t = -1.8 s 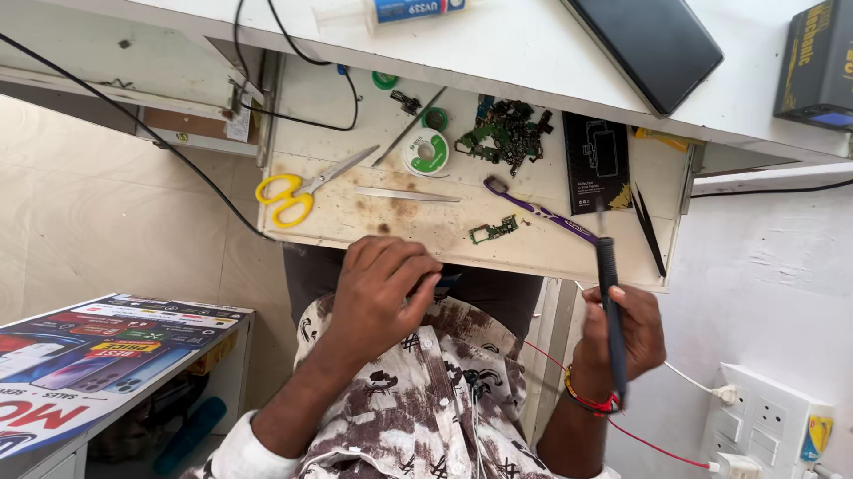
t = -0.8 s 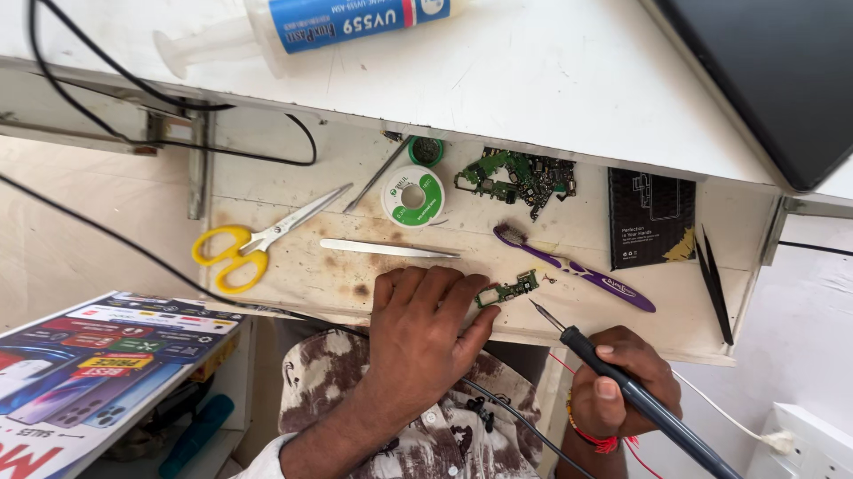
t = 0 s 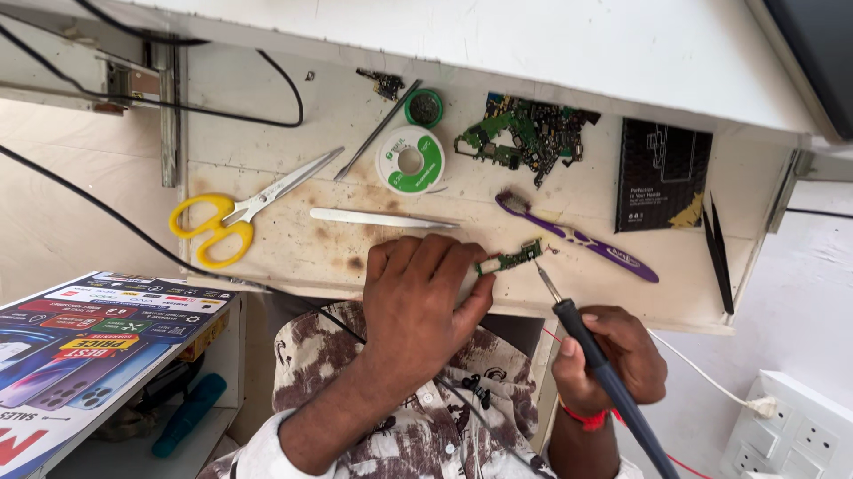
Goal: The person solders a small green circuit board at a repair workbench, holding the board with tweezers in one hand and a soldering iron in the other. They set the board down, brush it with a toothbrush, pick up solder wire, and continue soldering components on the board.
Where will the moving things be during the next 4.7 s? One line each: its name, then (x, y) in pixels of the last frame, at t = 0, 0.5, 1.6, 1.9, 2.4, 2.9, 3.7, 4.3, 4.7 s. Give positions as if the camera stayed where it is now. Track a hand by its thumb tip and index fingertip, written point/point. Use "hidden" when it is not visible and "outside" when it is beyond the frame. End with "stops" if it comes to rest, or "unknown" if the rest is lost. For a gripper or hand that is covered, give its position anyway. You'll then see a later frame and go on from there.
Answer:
soldering iron with dark grey handle: (606, 378) (604, 356) (602, 350) stops
left hand: (487, 281)/(474, 253) (488, 266)/(478, 240) stops
right hand: (578, 327)/(597, 312) (561, 306)/(582, 295) stops

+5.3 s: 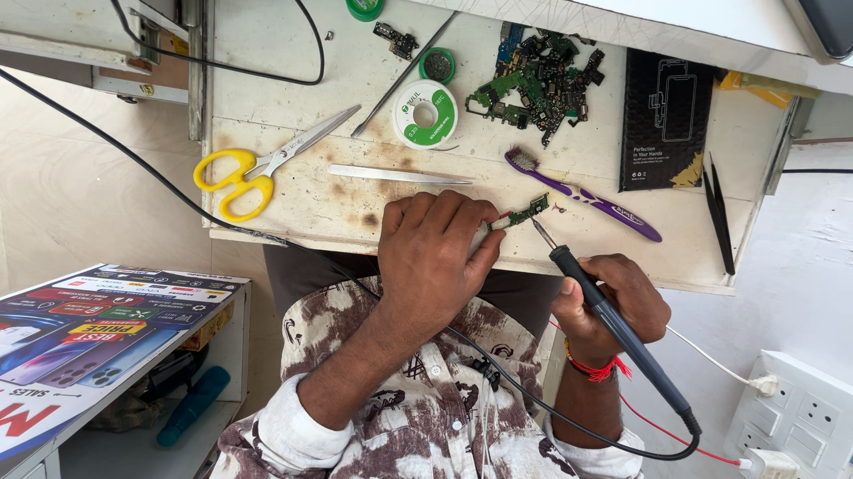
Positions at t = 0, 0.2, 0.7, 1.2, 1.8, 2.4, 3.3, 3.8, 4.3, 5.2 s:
soldering iron with dark grey handle: (613, 318) (613, 318) (612, 318) (617, 317) (612, 318) (613, 317) (614, 317) (614, 318) (612, 307) (622, 285)
right hand: (567, 270)/(589, 263) (567, 270)/(590, 262) (567, 271)/(588, 261) (582, 271)/(607, 267) (576, 273)/(602, 268) (580, 273)/(604, 267) (579, 273)/(605, 268) (581, 272)/(605, 268) (584, 258)/(598, 261) (591, 240)/(605, 243)

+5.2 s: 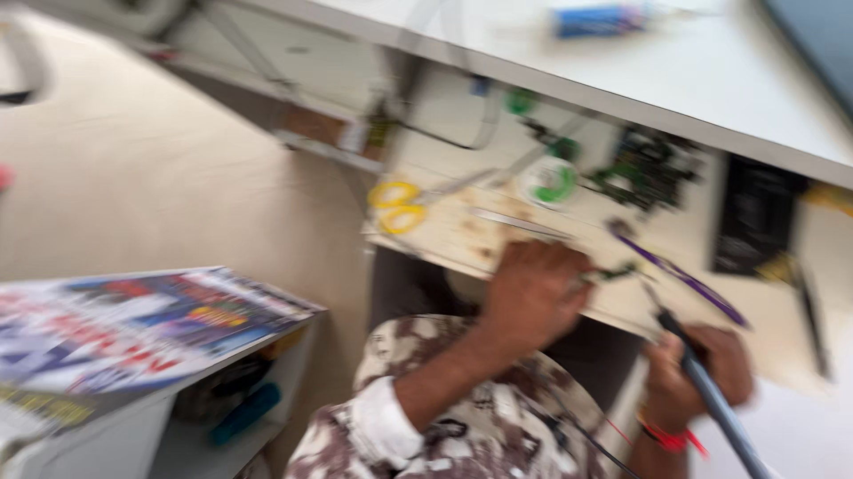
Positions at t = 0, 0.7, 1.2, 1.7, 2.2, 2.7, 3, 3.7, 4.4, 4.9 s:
soldering iron with dark grey handle: (701, 381) (712, 405) (710, 405) (709, 403) (711, 405) (711, 404) (711, 403) (688, 408) (685, 402) (708, 404)
right hand: (671, 328)/(685, 335) (673, 349)/(688, 348) (670, 349)/(686, 349) (672, 350)/(687, 347) (671, 349)/(689, 349) (673, 348)/(690, 348) (676, 347)/(693, 349) (646, 349)/(669, 348) (647, 348)/(673, 347) (674, 345)/(688, 349)

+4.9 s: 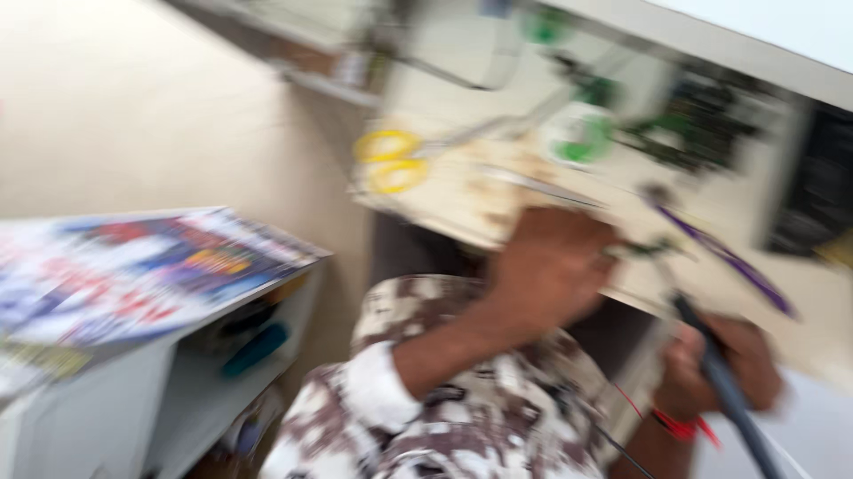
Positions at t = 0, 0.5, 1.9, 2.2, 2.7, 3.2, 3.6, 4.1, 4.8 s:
soldering iron with dark grey handle: (721, 379) (725, 288) (665, 347) (664, 333) (655, 329) (645, 336) (640, 338) (642, 340) (649, 339)
small green circuit board: (645, 249) (665, 236) hidden (625, 237) stops
left hand: (609, 267)/(609, 248) (637, 250)/(628, 233) (717, 243)/(763, 228) outside outside outside outside outside outside
right hand: (693, 317)/(708, 321) (712, 283)/(724, 284) (646, 297)/(669, 293) (648, 287)/(673, 283) (638, 288)/(665, 284) (631, 292)/(663, 289) (629, 294)/(659, 292) (628, 296)/(661, 293) (637, 294)/(670, 292)

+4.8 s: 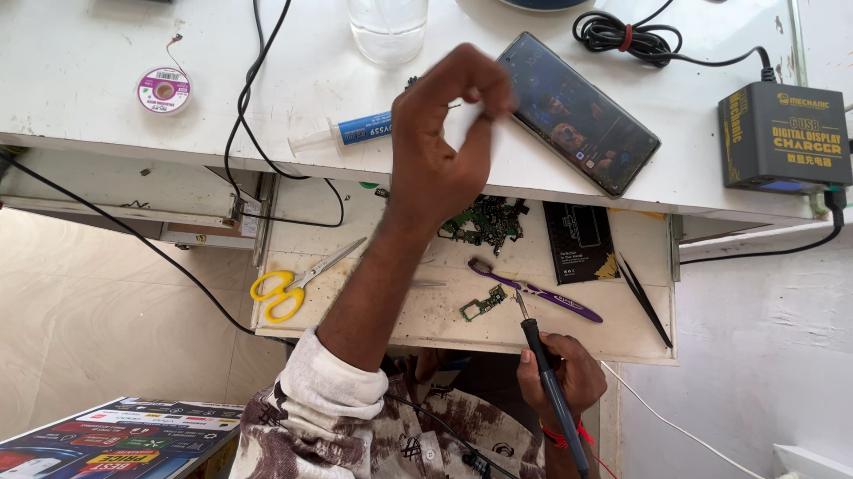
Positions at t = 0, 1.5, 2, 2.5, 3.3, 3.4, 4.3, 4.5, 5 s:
soldering iron with dark grey handle: (550, 382) (568, 402) (576, 413) stops
left hand: (474, 110)/(477, 135) (485, 332)/(465, 306) stops
right hand: (528, 346)/(549, 336) (543, 363)/(565, 353) (542, 372)/(561, 363) stops

